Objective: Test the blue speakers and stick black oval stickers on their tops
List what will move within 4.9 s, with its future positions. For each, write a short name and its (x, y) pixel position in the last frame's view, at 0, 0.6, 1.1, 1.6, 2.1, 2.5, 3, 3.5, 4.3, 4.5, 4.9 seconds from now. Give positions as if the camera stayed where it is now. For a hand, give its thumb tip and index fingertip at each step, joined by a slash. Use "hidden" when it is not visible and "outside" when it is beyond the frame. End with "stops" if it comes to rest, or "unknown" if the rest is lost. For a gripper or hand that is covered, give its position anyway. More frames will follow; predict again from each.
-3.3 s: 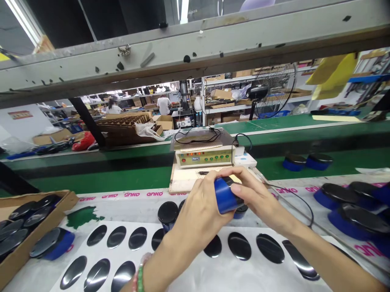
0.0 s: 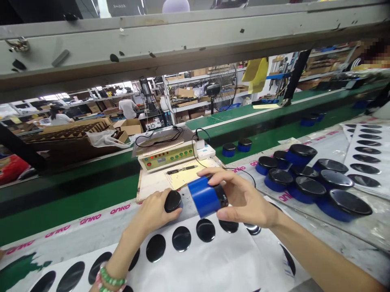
blue speaker with black top: (207, 196) (207, 192) (212, 182) stops
blue speaker with black top: (229, 149) (229, 149) (229, 149) (227, 149) (227, 177) (197, 194) (195, 187) (204, 192) (209, 196) (207, 198) (194, 204)
black test cable with plug: (246, 172) (246, 172) (246, 172) (239, 168) (257, 161) (215, 160) (208, 159) (197, 165) (192, 164) (191, 166) (202, 166)
left hand: (176, 208)/(172, 191) (177, 210)/(171, 186) (178, 208)/(175, 190) (234, 151)/(230, 144) (222, 165)/(221, 163) (175, 170)/(201, 172) (214, 195)/(199, 172) (213, 206)/(213, 176) (201, 211)/(212, 203) (200, 212)/(210, 205) (192, 216)/(198, 187)
right hand: (220, 216)/(212, 186) (216, 196)/(206, 179) (234, 187)/(221, 177) (252, 182)/(244, 182) (257, 180)/(249, 178) (227, 189)/(213, 186) (230, 191)/(217, 188) (220, 194)/(209, 195) (220, 206)/(214, 211) (219, 207)/(212, 210) (214, 210)/(211, 214)

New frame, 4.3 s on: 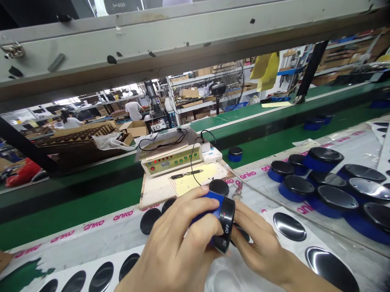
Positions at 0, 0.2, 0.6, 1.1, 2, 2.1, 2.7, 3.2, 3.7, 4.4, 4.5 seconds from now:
blue speaker with black top: (216, 219) (215, 220) (200, 221) (202, 206) hidden hidden hidden (203, 203) stops
blue speaker with black top: (235, 154) (235, 154) (235, 154) (235, 154) (225, 199) (211, 213) (206, 218) (221, 222) (212, 219) (223, 232) (234, 221)
black test cable with plug: (196, 178) (195, 181) (208, 180) (248, 176) (257, 185) (247, 191) (230, 190) (197, 183) (197, 182) (234, 178) (236, 177)
left hand: (207, 231)/(221, 226) (206, 232)/(218, 229) (197, 233)/(204, 200) (206, 216)/(203, 190) (233, 191)/(234, 181) (219, 217)/(217, 187) (220, 231)/(198, 195) (222, 244)/(244, 245) (210, 234)/(227, 244) (232, 251)/(217, 203) (247, 245)/(228, 202)
right hand: (229, 223)/(222, 230) (228, 224)/(221, 229) (223, 228)/(219, 231) (291, 167)/(283, 163) (269, 208)/(256, 200) (253, 222)/(240, 214) (238, 220)/(227, 217) (237, 222)/(224, 224) (231, 228)/(221, 229) (276, 168)/(271, 169) (280, 164)/(274, 168)

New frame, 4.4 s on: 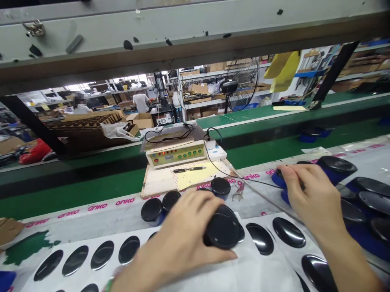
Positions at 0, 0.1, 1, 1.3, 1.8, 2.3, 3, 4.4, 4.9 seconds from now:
blue speaker with black top: (152, 211) (152, 211) (152, 211) (152, 211) (152, 211) (170, 251) (167, 255) (143, 238) (112, 180)
blue speaker with black top: (222, 227) (233, 219) (224, 206) stops
black test cable with plug: (238, 177) (240, 177) (247, 181) stops
black oval sticker: (153, 237) (153, 237) (153, 237) (157, 238) (169, 243) (174, 241) (155, 257) (138, 237) (105, 213)
left hand: (230, 246)/(219, 199) (244, 242)/(229, 200) outside/(125, 261) outside/(123, 262) (152, 235)/(141, 206) (180, 272)/(171, 231) (181, 274)/(172, 234) (161, 239)/(150, 212) (131, 172)/(124, 169)
right hand: (284, 171)/(278, 172) (287, 168)/(280, 171) (159, 267)/(143, 274) (151, 273)/(142, 271) (185, 241)/(177, 242) (187, 222)/(194, 235) (176, 237)/(185, 251) (194, 220)/(194, 227) (210, 188)/(208, 182)

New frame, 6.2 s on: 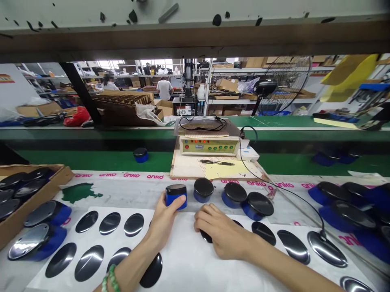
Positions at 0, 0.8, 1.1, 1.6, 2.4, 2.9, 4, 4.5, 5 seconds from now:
blue speaker with black top: (204, 190) (204, 190) (204, 190) (204, 190) (204, 190) (204, 190) (205, 191) (224, 219) (227, 241)
blue speaker with black top: (176, 196) (201, 214) (214, 237) (211, 233) (208, 229) (210, 231) (157, 157) stops
black oval sticker: (206, 235) (259, 220) (235, 210) (212, 230) (208, 226) (211, 231) (157, 154) stops
black oval sticker: (236, 233) (236, 233) (236, 233) hidden hidden hidden (239, 244) (287, 234) (232, 238)
left hand: (182, 193)/(177, 188) (208, 230)/(196, 198) (221, 267)/(216, 221) (224, 266)/(219, 223) (226, 261)/(218, 225) (223, 261)/(217, 222) (209, 199)/(200, 180) (230, 235)/(219, 202) (237, 265)/(224, 219)
right hand: (216, 237)/(201, 236) (266, 228)/(265, 214) (243, 214)/(246, 222) (224, 220)/(232, 238) (222, 223)/(228, 236) (208, 223)/(215, 225) (240, 237)/(235, 245) (299, 243)/(294, 224) (244, 225)/(249, 243)

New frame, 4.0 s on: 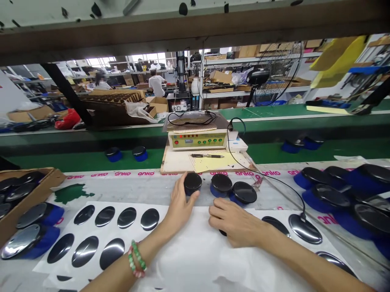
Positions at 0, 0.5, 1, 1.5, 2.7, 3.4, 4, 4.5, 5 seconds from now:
blue speaker with black top: (193, 184) (208, 209) (212, 228) (212, 228) (211, 230) (150, 146) (133, 149) stops
blue speaker with black top: (292, 145) (292, 145) (292, 145) (292, 145) (292, 145) (292, 145) (292, 145) (275, 144) (283, 201)
black test cable with plug: (268, 176) (268, 176) (268, 176) (268, 176) (268, 176) (268, 176) (268, 176) (280, 180) (263, 185)
black oval sticker: (223, 230) (260, 217) (214, 225) (212, 225) (212, 229) (150, 143) (133, 145) stops
left hand: (196, 191)/(188, 174) (212, 222)/(203, 193) (219, 249)/(209, 209) (219, 250)/(209, 210) (219, 252)/(211, 212) (162, 147)/(160, 141) (218, 137)/(217, 128) (298, 143)/(291, 138) (283, 204)/(266, 186)
right hand: (225, 224)/(220, 232) (272, 224)/(268, 208) (224, 212)/(230, 228) (219, 215)/(226, 229) (210, 212)/(207, 220) (290, 229)/(282, 223) (314, 223)/(293, 215) (328, 226)/(315, 211) (296, 227)/(286, 220)

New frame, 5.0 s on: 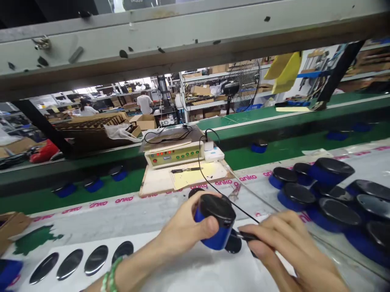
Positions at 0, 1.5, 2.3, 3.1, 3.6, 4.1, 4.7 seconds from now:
blue speaker with black top: (215, 221) (185, 231) (175, 208) hidden hidden hidden hidden
blue speaker with black top: (259, 146) (259, 146) (245, 148) (160, 197) (158, 200) (156, 188) (162, 195)
black test cable with plug: (224, 197) (193, 183) (224, 166) (188, 176) (197, 173) (181, 159) (179, 161)
left hand: (218, 222)/(222, 200) (178, 242)/(189, 258) (177, 224)/(182, 190) (141, 181)/(161, 181) (157, 206)/(157, 187) (155, 199)/(145, 182) (147, 211)/(147, 221)
right hand: (243, 243)/(233, 236) (204, 243)/(194, 242) (239, 138)/(245, 136) (180, 197)/(187, 213) (175, 207)/(187, 223) (174, 195)/(165, 199) (175, 202)/(162, 204)

